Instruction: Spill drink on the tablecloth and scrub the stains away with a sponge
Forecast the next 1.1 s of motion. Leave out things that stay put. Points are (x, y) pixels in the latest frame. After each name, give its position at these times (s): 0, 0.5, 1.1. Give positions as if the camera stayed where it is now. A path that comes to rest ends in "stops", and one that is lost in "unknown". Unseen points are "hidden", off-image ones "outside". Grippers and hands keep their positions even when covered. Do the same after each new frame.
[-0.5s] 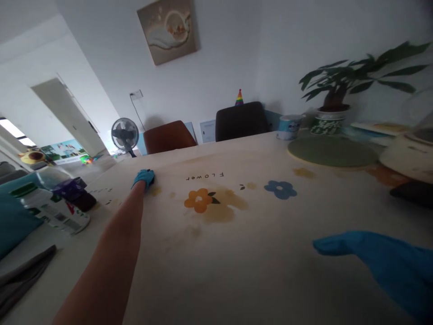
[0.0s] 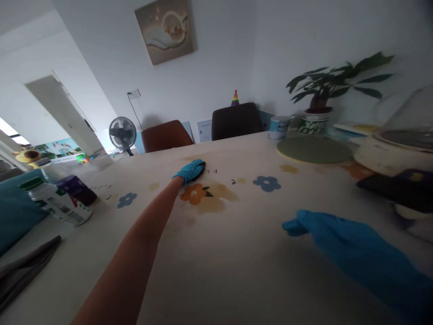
dark sponge: (184, 183) (239, 194) (235, 211)

